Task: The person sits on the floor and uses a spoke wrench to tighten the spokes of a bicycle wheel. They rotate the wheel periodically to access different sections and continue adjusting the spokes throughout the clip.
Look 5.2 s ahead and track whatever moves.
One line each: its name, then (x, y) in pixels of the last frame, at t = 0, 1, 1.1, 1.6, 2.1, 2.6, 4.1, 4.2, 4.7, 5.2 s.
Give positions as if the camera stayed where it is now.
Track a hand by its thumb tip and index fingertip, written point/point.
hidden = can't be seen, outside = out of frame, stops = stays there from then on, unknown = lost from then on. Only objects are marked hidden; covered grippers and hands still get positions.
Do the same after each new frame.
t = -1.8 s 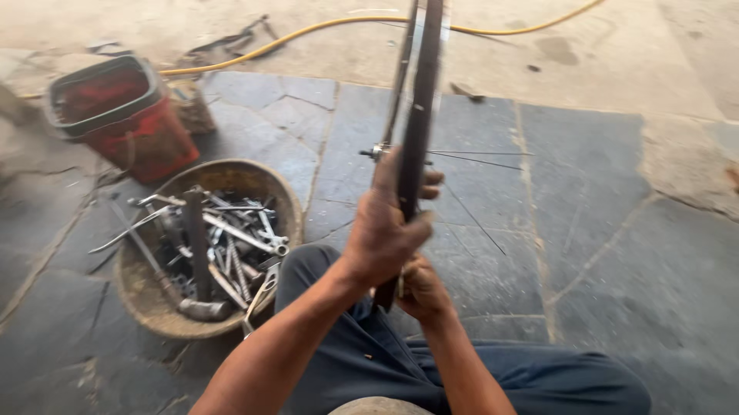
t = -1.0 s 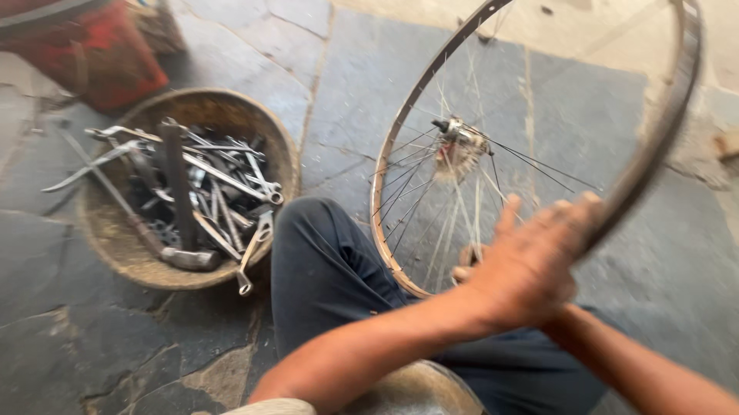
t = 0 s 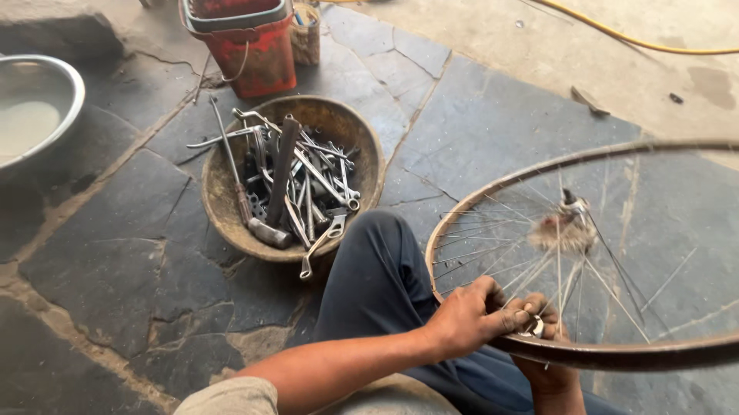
metal spoked bicycle wheel: (583, 242) (583, 296) (586, 297) (579, 277) (581, 271) (585, 274) (574, 271) (572, 270) (576, 268) (585, 266)
small round metal spoke wrench: (535, 327) (477, 307) (476, 309) (473, 291) (471, 300) (469, 309) (456, 288) (456, 287) (462, 281) (461, 266)
left hand: (523, 315)/(496, 304) (485, 310)/(486, 274) (483, 311)/(484, 280) (480, 287)/(482, 263) (464, 306)/(461, 277) (469, 310)/(465, 285) (457, 266)/(433, 250) (457, 271)/(440, 262) (464, 268)/(446, 265) (469, 247)/(433, 245)
right hand: (545, 331)/(528, 314) (477, 318)/(473, 311) (469, 326)/(465, 312) (431, 346)/(433, 338) (493, 305)/(499, 300) (521, 308)/(525, 299) (469, 281)/(466, 295) (469, 280)/(466, 293) (474, 271)/(468, 283) (469, 271)/(477, 255)

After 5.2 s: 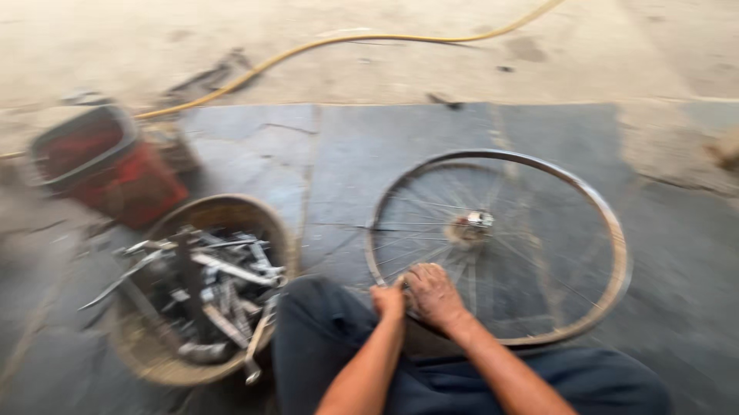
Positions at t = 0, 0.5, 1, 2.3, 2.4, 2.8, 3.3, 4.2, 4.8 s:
metal spoked bicycle wheel: (494, 242) (494, 243) (503, 237) (506, 237) (508, 238) (509, 237) (507, 238) (487, 238) (481, 238)
small round metal spoke wrench: (403, 291) (397, 278) (407, 268) (405, 281) (403, 281) (415, 294) (421, 300) (465, 297) (471, 295)
left hand: (404, 270)/(376, 283) (401, 261)/(388, 274) (399, 253)/(390, 261) (380, 262)/(401, 271) (378, 264)/(401, 272) (379, 256)/(398, 266) (398, 258)/(381, 263) (427, 293)/(402, 290) (433, 294)/(413, 287)
right hand: (407, 294)/(406, 277) (395, 278)/(401, 263) (405, 271)/(409, 263) (404, 279)/(407, 276) (406, 283)/(409, 278) (411, 310)/(408, 290) (414, 311)/(420, 298) (458, 283)/(459, 290) (474, 285)/(469, 279)

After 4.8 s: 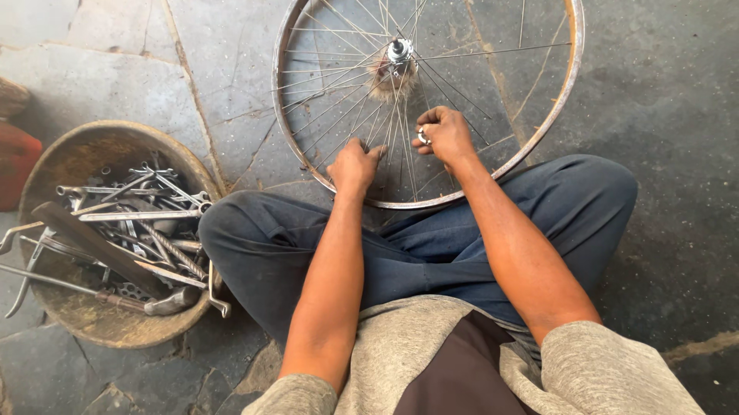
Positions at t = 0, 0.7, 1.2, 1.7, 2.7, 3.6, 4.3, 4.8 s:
metal spoked bicycle wheel: (421, 65) (421, 75) (422, 91) (424, 86) (420, 63) (422, 62) (414, 54) (430, 44)
small round metal spoke wrench: (424, 137) (410, 164) (414, 195) (411, 197) (398, 178) (389, 186) (363, 168) (353, 148)
left hand: (384, 150)/(361, 149) (396, 139)/(365, 129) (407, 150)/(366, 131) (408, 154)/(366, 136) (406, 189)/(382, 173) (360, 160)/(343, 155) (361, 162)/(338, 164) (344, 143)/(323, 146)
right hand: (425, 125)/(418, 120) (404, 158)/(403, 157) (411, 184)/(411, 189) (415, 191)/(400, 193) (393, 172)/(383, 176) (379, 178)/(392, 182) (361, 161)/(361, 160) (346, 137)/(348, 141)

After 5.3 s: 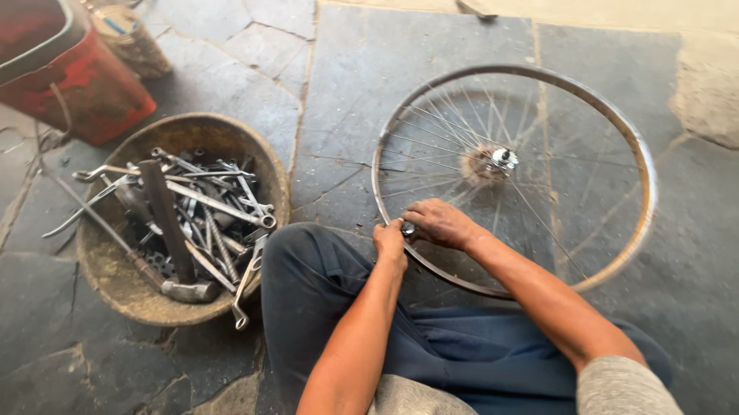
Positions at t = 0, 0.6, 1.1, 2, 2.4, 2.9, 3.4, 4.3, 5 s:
metal spoked bicycle wheel: (510, 176) (514, 179) (515, 175) (513, 175) (515, 166) (517, 166) (511, 172) (499, 174) (475, 197)
small round metal spoke wrench: (408, 228) (419, 237) (479, 223) (477, 249) (525, 228) (537, 226) (452, 239) (501, 236) (473, 284)
left hand: (402, 215)/(398, 216) (398, 211)/(398, 217) (399, 218)/(407, 219) (377, 207)/(380, 207) (386, 204)/(388, 205) (405, 209)/(412, 213) (411, 223)/(388, 201) (452, 258)/(446, 238) (469, 259)/(445, 248)
right hand: (412, 239)/(405, 217) (408, 237)/(423, 242) (479, 216)/(481, 229) (469, 244)/(478, 252) (538, 215)/(527, 222) (543, 218)/(536, 221) (448, 241)/(449, 241) (498, 234)/(492, 244) (470, 282)/(465, 285)

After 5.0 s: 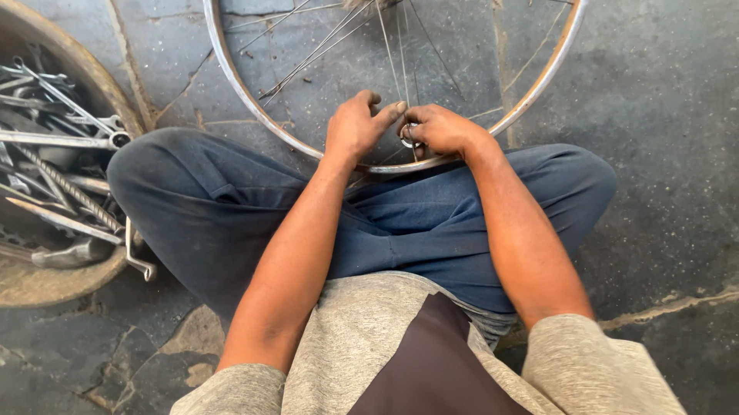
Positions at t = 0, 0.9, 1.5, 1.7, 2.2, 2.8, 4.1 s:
metal spoked bicycle wheel: (393, 17) (400, 19) (401, 20) (400, 19) outside outside outside
small round metal spoke wrench: (410, 135) (398, 152) (394, 150) (388, 151) (374, 152) (356, 134) (341, 103)
left hand: (400, 106)/(372, 100) (387, 105)/(376, 105) (385, 107)/(379, 106) (385, 112)/(379, 110) (359, 162)/(347, 158) (348, 135)/(350, 139) (311, 96)/(324, 99)
right hand: (406, 133)/(403, 138) (399, 146)/(392, 143) (380, 158)/(387, 150) (368, 157)/(394, 152) (360, 143)/(386, 144) (344, 121)/(366, 133) (331, 104)/(353, 103)

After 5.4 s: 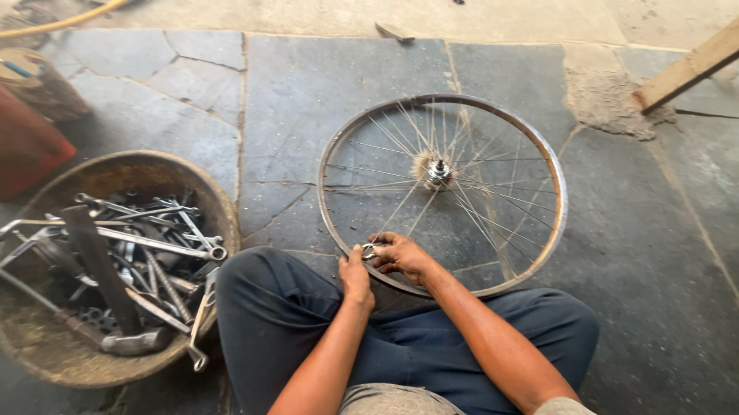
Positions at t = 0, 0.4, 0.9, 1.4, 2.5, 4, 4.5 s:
small round metal spoke wrench: (368, 251) (368, 255) (359, 248) (356, 266) (360, 261) (363, 273) (362, 269)
left hand: (355, 244)/(359, 243) (355, 242)/(364, 248) (325, 237)/(352, 242) (318, 244)/(349, 254) (332, 246)/(351, 244) (338, 249)/(351, 256) (348, 254)/(342, 257)
right hand: (374, 246)/(370, 240) (369, 248)/(366, 248) (366, 242)/(364, 236) (348, 253)/(346, 260) (366, 258)/(358, 254) (368, 268)/(363, 277) (370, 262)/(356, 261)

